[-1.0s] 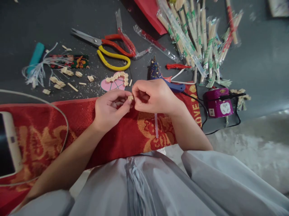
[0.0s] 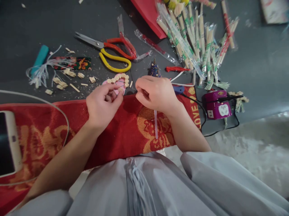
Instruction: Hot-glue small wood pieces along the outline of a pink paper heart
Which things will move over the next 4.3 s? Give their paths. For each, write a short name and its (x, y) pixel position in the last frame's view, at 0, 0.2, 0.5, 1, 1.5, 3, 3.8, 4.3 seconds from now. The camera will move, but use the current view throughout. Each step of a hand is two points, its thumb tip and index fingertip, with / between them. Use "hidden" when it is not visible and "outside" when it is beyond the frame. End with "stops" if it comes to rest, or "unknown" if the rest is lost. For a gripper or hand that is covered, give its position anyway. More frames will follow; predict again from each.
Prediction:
curved chain of glued wood pieces: (120, 77) (120, 77) (118, 77) (116, 77) (116, 78) (117, 82) stops
left hand: (122, 91)/(120, 88) (122, 93)/(121, 90) (120, 94)/(122, 90) (119, 95)/(120, 92) (118, 96)/(120, 94) (123, 99)/(119, 99) stops
right hand: (138, 89)/(136, 92) (136, 88)/(134, 90) (135, 86)/(129, 81) (131, 88)/(122, 71) (131, 88)/(121, 76) (134, 89)/(123, 85) (136, 88)/(124, 85) (134, 86)/(125, 82)

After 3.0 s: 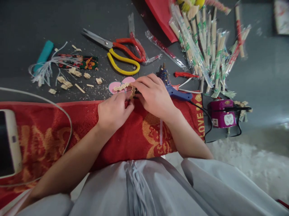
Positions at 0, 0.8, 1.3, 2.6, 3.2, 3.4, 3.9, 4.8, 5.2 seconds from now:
left hand: (128, 101)/(124, 101) (128, 103)/(125, 101) (129, 103)/(124, 102) (130, 103)/(126, 106) (129, 103)/(126, 107) (129, 103)/(126, 107) (129, 103)/(126, 106) (130, 103)/(126, 103) (130, 103)/(126, 103)

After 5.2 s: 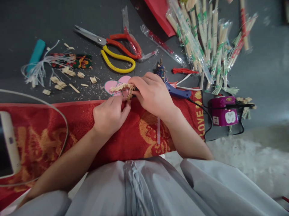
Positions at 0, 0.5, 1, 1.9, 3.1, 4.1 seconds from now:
left hand: (126, 102)/(122, 103) (127, 102)/(122, 103) (127, 102)/(123, 104) (125, 101)/(120, 104) (123, 101)/(119, 102) (123, 98)/(117, 97)
right hand: (136, 88)/(128, 84) (136, 88)/(128, 83) (136, 88)/(128, 84) (135, 90)/(127, 92) (136, 90)/(127, 92) (163, 79)/(159, 82)

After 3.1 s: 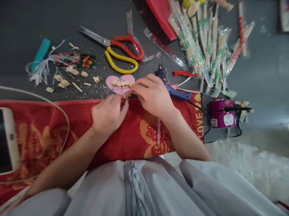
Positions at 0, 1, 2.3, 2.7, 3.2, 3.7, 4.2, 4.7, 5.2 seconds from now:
curved chain of glued wood pieces: (124, 84) (125, 83) (125, 83) (126, 83) (125, 83) (124, 83) (132, 93) stops
blue hot glue gun: (167, 86) (167, 86) (166, 90) (166, 90) (170, 94) stops
left hand: (125, 101)/(121, 102) (125, 98)/(119, 97) (122, 96)/(120, 92) (126, 98)/(122, 90) (125, 98)/(123, 91) (121, 102)/(121, 92) (127, 101)/(126, 94) (128, 100)/(131, 93) (127, 101)/(133, 99)
right hand: (137, 90)/(129, 92) (165, 81)/(161, 84) (171, 93)/(168, 90) (173, 96)/(172, 80) (143, 91)/(135, 89) (134, 89)/(128, 93) (138, 90)/(128, 93) (135, 94)/(129, 95) (135, 96)/(129, 97)

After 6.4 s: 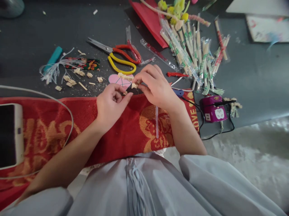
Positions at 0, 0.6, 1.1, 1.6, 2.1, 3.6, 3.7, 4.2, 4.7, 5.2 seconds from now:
small wood piece cluster: (125, 93) (125, 93) (125, 93) (125, 93) (125, 94) (129, 95) (129, 95) (129, 100) (128, 99) (124, 88)
curved chain of glued wood pieces: (128, 78) (126, 78) (129, 74) (130, 74) (127, 78) (126, 86) stops
blue hot glue gun: (178, 92) (178, 92) (178, 92) (178, 92) (178, 92) (160, 87) (160, 87) (163, 83) (166, 72) (175, 67)
clear plastic wrapper strip: (172, 116) (172, 116) (172, 116) (172, 116) (172, 116) (172, 116) (172, 116) (172, 116) (186, 115) (236, 88)
left hand: (131, 95)/(128, 94) (129, 96)/(130, 98) (138, 114)/(141, 112) (126, 95)/(121, 96) (123, 97)/(119, 96) (128, 97)/(124, 95) (128, 97)/(125, 95) (131, 99)/(123, 95) (127, 101)/(124, 101) (129, 91)/(122, 89)
right hand: (139, 85)/(133, 86) (135, 85)/(130, 87) (138, 81)/(133, 85) (136, 82)/(133, 85) (135, 84)/(129, 86) (164, 97)/(165, 88) (165, 95)/(166, 89) (171, 91)/(166, 83) (166, 88)/(162, 82) (162, 82)/(161, 84)

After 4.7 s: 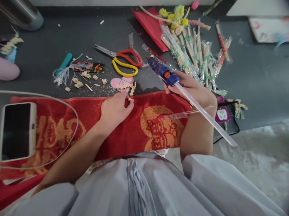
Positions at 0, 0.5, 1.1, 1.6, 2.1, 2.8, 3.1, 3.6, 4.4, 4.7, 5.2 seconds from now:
small wood piece cluster: (130, 100) (126, 88) (119, 84) (124, 86) (123, 83) (124, 86) stops
blue hot glue gun: (164, 73) (172, 67) (162, 71) (164, 73) (162, 77) (161, 78) stops
clear plastic wrapper strip: (185, 114) (232, 87) (227, 89) (226, 93) (224, 93) (223, 92) (223, 92) (226, 93) hidden hidden hidden
left hand: (129, 101)/(126, 101) (130, 91)/(124, 89) (121, 82)/(120, 86) (129, 88)/(123, 83) (126, 82)/(122, 85) (127, 88)/(123, 88) (126, 85)/(122, 87) (128, 87)/(124, 88) stops
right hand: (165, 88)/(162, 83) (161, 83)/(161, 85) (158, 85)/(156, 92) (160, 89)/(159, 94) (159, 91)/(156, 97) (158, 93)/(158, 99) (158, 93)/(161, 101) (160, 93)/(159, 99) (158, 94)/(164, 102) stops

